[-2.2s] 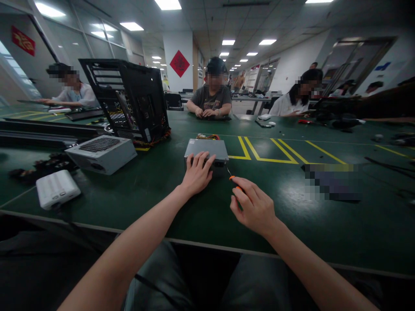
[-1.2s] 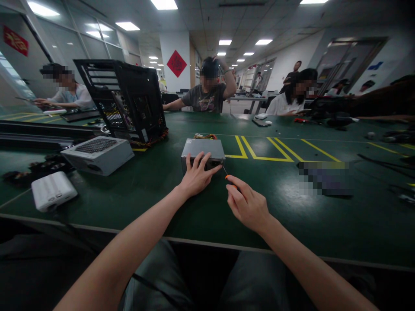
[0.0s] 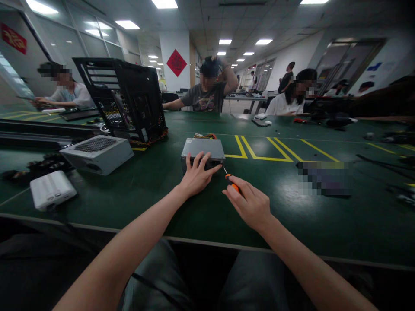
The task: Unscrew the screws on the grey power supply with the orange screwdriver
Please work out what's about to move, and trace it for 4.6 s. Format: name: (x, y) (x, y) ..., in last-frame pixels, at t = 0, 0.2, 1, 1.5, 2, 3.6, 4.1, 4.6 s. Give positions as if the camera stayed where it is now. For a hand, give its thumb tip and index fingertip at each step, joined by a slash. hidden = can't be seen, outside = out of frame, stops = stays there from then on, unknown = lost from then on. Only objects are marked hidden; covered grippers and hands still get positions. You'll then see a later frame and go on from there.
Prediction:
orange and black screwdriver: (230, 180) (229, 180) (232, 185) (225, 190) (228, 187) hidden hidden (226, 176)
left hand: (210, 175)/(221, 166) (211, 174)/(221, 166) (211, 175)/(221, 166) (211, 174)/(220, 166) (213, 167)/(215, 155) stops
right hand: (230, 193)/(226, 189) (230, 194)/(224, 190) (228, 192)/(234, 191) (225, 191)/(224, 195) (227, 198)/(231, 187) unknown

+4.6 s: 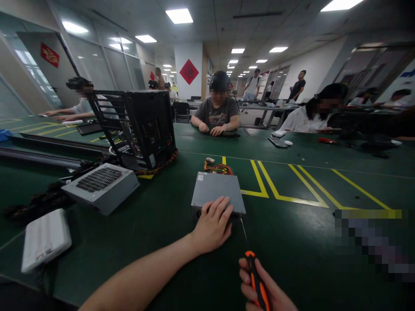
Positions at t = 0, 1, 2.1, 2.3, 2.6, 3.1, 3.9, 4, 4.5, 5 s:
orange and black screwdriver: (250, 258) (250, 259) (247, 260) (248, 260) (245, 260) (248, 259) (252, 264) (255, 265) (262, 257) (260, 258)
right hand: (253, 259)/(240, 260) (252, 259)/(244, 262) (251, 261)/(238, 259) (251, 265)/(242, 266) (249, 258)/(234, 258) (249, 268)/(242, 265) (250, 294)/(256, 261) (258, 292)/(264, 261) (269, 289)/(264, 269) (263, 293)/(260, 266)

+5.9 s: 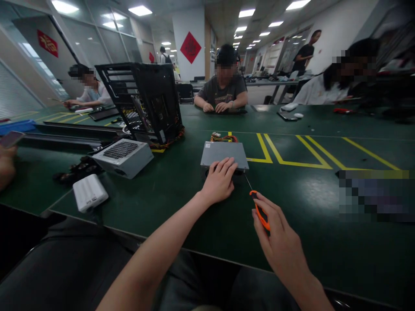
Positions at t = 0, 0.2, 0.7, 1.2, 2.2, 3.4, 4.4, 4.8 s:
orange and black screwdriver: (255, 198) (258, 196) (259, 194) (260, 192) (259, 190) (256, 187) (254, 195) (255, 201)
right hand: (256, 216)/(253, 200) (257, 215)/(255, 203) (263, 214)/(258, 200) (264, 212)/(260, 198) (263, 208)/(261, 194) (258, 209)/(256, 192) (256, 217)/(254, 202) (262, 205)/(256, 205)

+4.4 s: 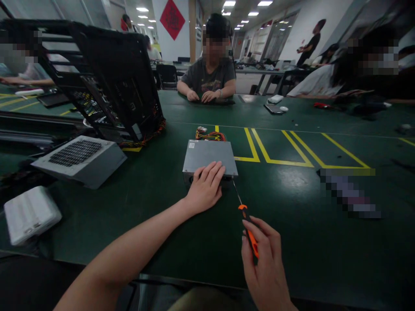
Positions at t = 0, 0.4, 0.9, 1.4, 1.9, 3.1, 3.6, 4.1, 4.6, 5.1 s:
right hand: (247, 239)/(244, 221) (252, 223)/(245, 218) (246, 218)/(237, 217) (248, 217)/(238, 216) (246, 217)/(236, 217) (241, 220)/(232, 218) (244, 223)/(236, 222) (235, 243)/(238, 216) (252, 241)/(253, 222) (247, 231)/(244, 221)

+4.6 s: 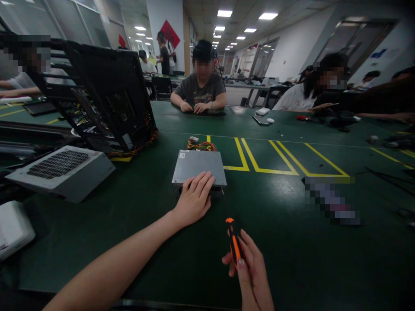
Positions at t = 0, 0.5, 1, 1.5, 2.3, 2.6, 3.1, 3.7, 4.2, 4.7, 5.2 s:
orange and black screwdriver: (230, 225) (231, 226) (229, 226) (227, 227) (239, 225) (239, 223) stops
left hand: (210, 196)/(215, 179) (210, 196)/(215, 178) (210, 196)/(216, 178) (209, 196)/(216, 177) (209, 197)/(216, 178) (206, 193)/(211, 174) (195, 192)/(202, 169) (188, 194)/(195, 164) (197, 191)/(200, 165) (206, 194)/(210, 174) (205, 193)/(210, 175)
right hand: (239, 253)/(241, 233) (234, 243)/(232, 233) (231, 238)/(228, 232) (231, 239)/(226, 229) (243, 253)/(238, 233) (248, 251)/(243, 231) (243, 250)/(240, 230) (242, 247)/(242, 230) stops

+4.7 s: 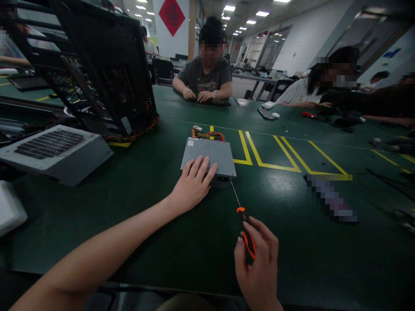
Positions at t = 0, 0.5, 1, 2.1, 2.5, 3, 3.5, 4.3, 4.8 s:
orange and black screwdriver: (242, 214) (243, 214) (245, 214) (241, 219) (242, 238) (241, 239) (240, 237) (241, 231) (251, 230)
left hand: (210, 185)/(216, 165) (209, 184)/(215, 166) (209, 185)/(215, 166) (211, 187)/(216, 168) (210, 199)/(214, 178) (209, 198)/(214, 179) (210, 198)/(214, 178) (214, 193)/(215, 177) (216, 192)/(219, 177)
right hand: (241, 238)/(244, 221) (244, 240)/(246, 223) (251, 240)/(249, 222) (236, 231)/(241, 221) (234, 235)/(237, 233) (237, 236)/(236, 230) (240, 233)/(232, 231) (239, 239)/(243, 223) (253, 251)/(246, 240)

